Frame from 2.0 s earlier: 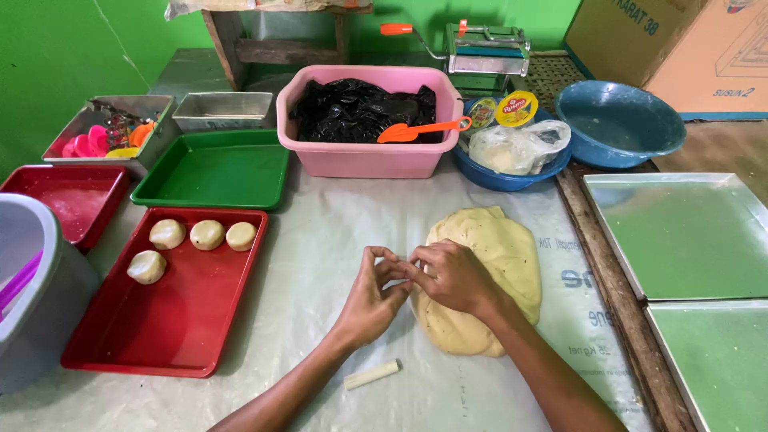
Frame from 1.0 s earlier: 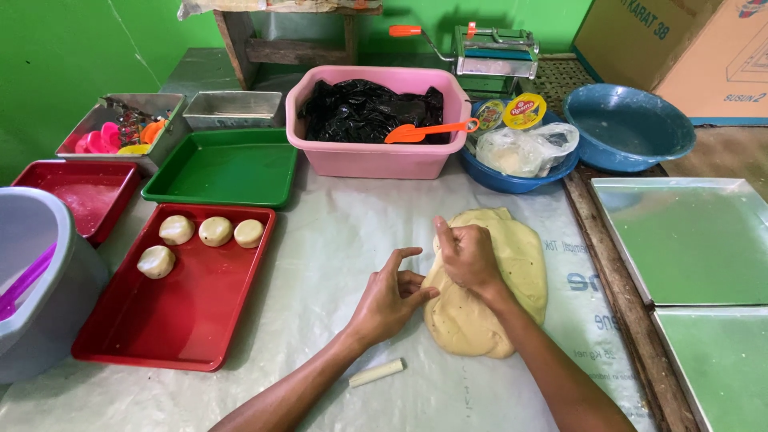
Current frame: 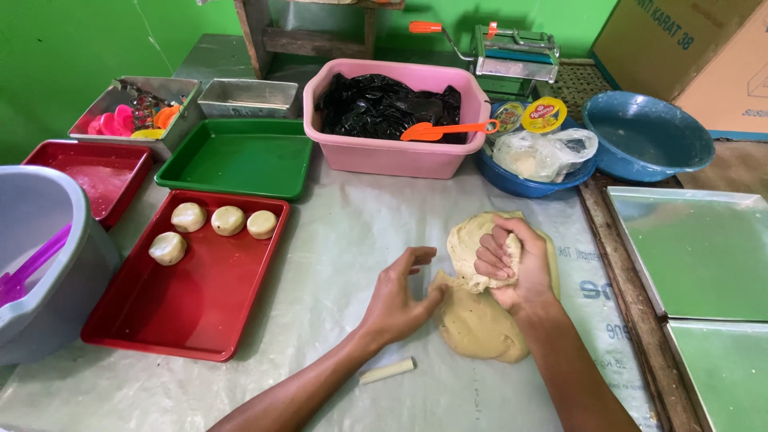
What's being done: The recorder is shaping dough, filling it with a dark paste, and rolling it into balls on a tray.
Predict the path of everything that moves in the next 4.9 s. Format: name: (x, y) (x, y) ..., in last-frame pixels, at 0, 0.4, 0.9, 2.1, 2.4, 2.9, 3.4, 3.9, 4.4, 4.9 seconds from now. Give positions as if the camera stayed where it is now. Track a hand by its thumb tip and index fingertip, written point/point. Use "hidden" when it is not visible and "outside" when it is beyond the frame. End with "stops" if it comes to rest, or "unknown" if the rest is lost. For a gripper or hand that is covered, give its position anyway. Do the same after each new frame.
small piece of pale yellow dough: (504, 259) (441, 252) (385, 257) (391, 272) (393, 273) (397, 275) (401, 278) (379, 254) (383, 262) (377, 270)
left hand: (442, 290)/(434, 250) (399, 245)/(424, 240) (407, 248)/(413, 234) (392, 249)/(411, 271) (362, 230)/(432, 250) (376, 229)/(421, 239) (381, 244)/(425, 239) (401, 240)/(405, 240) (391, 238)/(400, 235) (386, 236)/(395, 253)
right hand: (500, 213)/(516, 252) (463, 238)/(440, 221) (394, 274)/(393, 261) (418, 266)/(419, 246) (380, 272)/(381, 243) (409, 244)/(412, 276) (395, 254)/(399, 206) (426, 232)/(416, 220) (445, 243)/(444, 236) (471, 286)/(470, 274)

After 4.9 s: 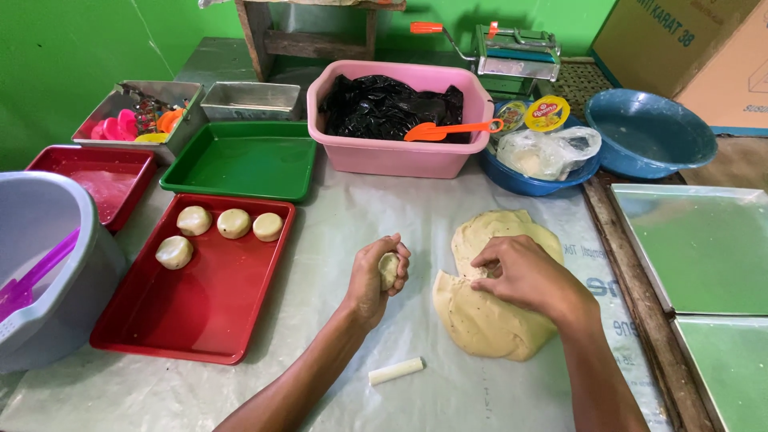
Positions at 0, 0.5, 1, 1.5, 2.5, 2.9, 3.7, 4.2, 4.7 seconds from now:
small piece of pale yellow dough: (388, 270) (390, 271) (403, 271) (406, 274) (398, 264) (391, 263) (388, 265) (398, 263) (399, 266)
left hand: (396, 236)/(405, 253) (400, 240)/(408, 256) (391, 230)/(427, 246) (412, 240)/(436, 238) (384, 239)/(416, 234) (397, 234)/(406, 255) (391, 223)/(397, 254) (413, 250)/(415, 250) (415, 252)/(417, 254)
right hand: (482, 285)/(480, 273) (483, 275)/(482, 284) (433, 260)/(428, 243) (412, 270)/(417, 257) (400, 271)/(402, 270) (395, 284)/(392, 268) (448, 260)/(449, 249) (445, 272)/(445, 261) (442, 287)/(448, 285)

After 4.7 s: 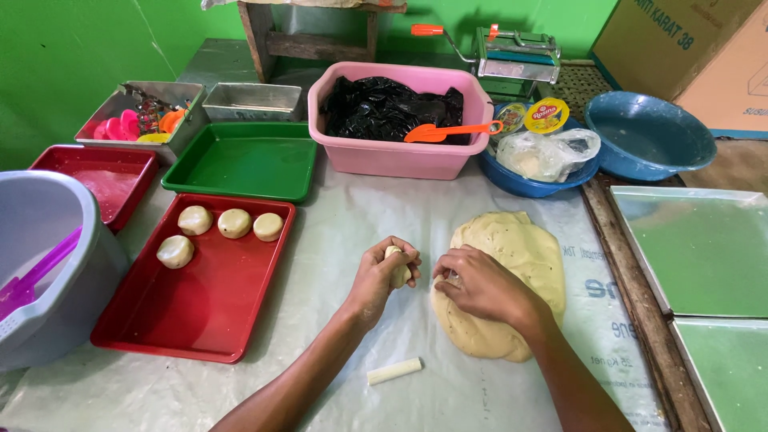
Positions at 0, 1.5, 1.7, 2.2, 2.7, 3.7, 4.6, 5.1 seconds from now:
small piece of pale yellow dough: (397, 266) (403, 273) (406, 274) (406, 274) (384, 279) hidden (386, 275) (391, 268)
left hand: (413, 252)/(415, 255) (409, 244)/(427, 235) (409, 253)/(426, 232) (410, 263)/(424, 230) (393, 242)/(400, 268) (364, 228)/(427, 233) (395, 274)/(396, 227) (401, 239)/(404, 262)
right hand: (440, 287)/(446, 285) (432, 250)/(421, 231) (433, 247)/(423, 226) (432, 250)/(422, 226) (429, 251)/(420, 231) (384, 278)/(383, 253) (362, 285)/(376, 224) (471, 245)/(470, 238)

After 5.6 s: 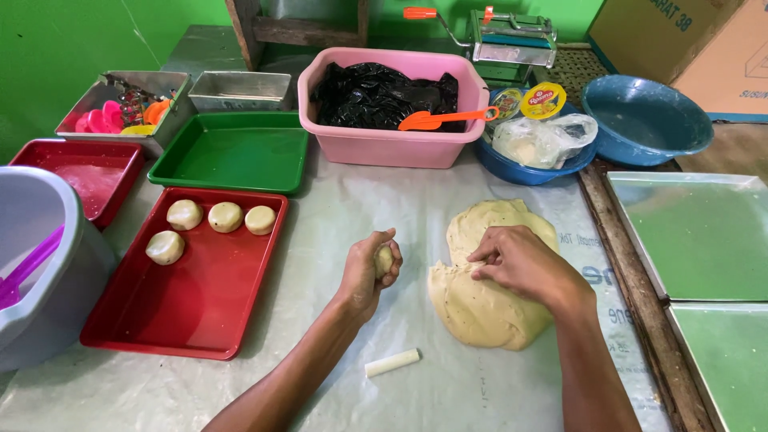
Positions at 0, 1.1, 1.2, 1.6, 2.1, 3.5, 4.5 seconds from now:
small piece of pale yellow dough: (383, 259) (401, 256) (403, 256) (405, 259) (391, 259) (376, 256) hidden
left hand: (392, 233)/(396, 256) (417, 244)/(424, 237) (420, 245)/(427, 239) (419, 251)/(430, 241) (404, 254)/(413, 245) (402, 228)/(386, 272) (363, 226)/(442, 234)
right hand: (483, 278)/(475, 269) (419, 261)/(418, 251) (425, 257)/(420, 251) (425, 264)/(422, 254) (448, 250)/(446, 237) (406, 252)/(406, 238) (457, 217)/(448, 255)

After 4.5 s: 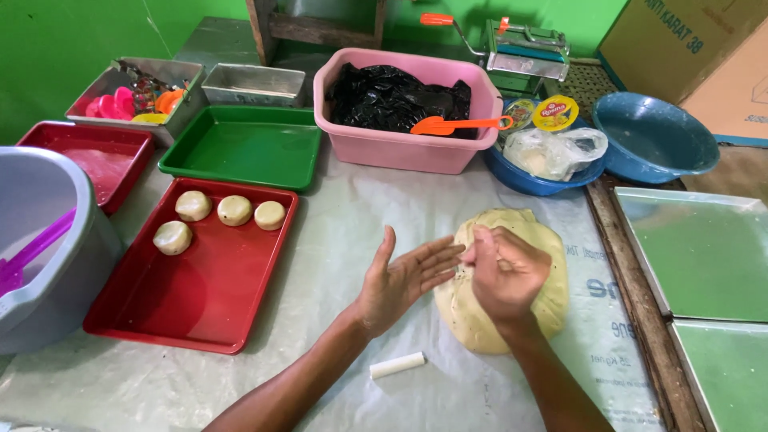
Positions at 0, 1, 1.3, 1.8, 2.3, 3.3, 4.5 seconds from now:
small piece of pale yellow dough: hidden (445, 247) (405, 253) (390, 261) (392, 262) (429, 283) hidden
left hand: (379, 226)/(455, 238) (391, 225)/(440, 231) (398, 229)/(427, 223) (390, 229)/(414, 249) (385, 218)/(397, 256) (386, 254)/(424, 213) (479, 365)/(457, 227)
right hand: (475, 223)/(463, 259) (481, 223)/(450, 222) (414, 250)/(406, 223) (413, 252)/(420, 218) (401, 264)/(402, 231) (447, 249)/(435, 202) (490, 226)/(444, 200)

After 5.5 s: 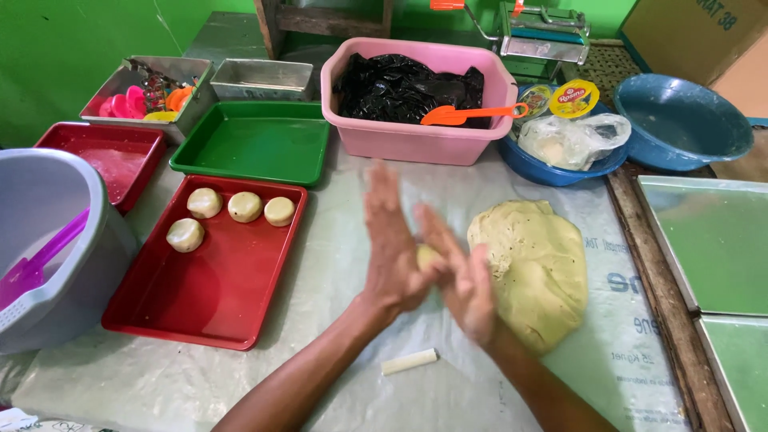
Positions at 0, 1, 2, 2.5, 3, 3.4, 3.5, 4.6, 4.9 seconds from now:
small piece of pale yellow dough: (428, 258) hidden (424, 266) (419, 265) (413, 263) (408, 261) (442, 270) (436, 266) (435, 265)
left hand: (451, 266)/(393, 171) (479, 354)/(467, 231) (445, 269)/(400, 189) (425, 260)/(398, 180) (489, 357)/(477, 232) (388, 228)/(374, 177) (446, 289)/(437, 198) (437, 258)/(416, 186) (452, 276)/(423, 193)
right hand: (492, 244)/(428, 208) (464, 261)/(438, 212) (461, 249)/(426, 210) (444, 246)/(404, 228) (506, 233)/(469, 188) (437, 271)/(415, 212) (470, 257)/(446, 196) (431, 252)/(405, 222) (477, 234)/(436, 192)

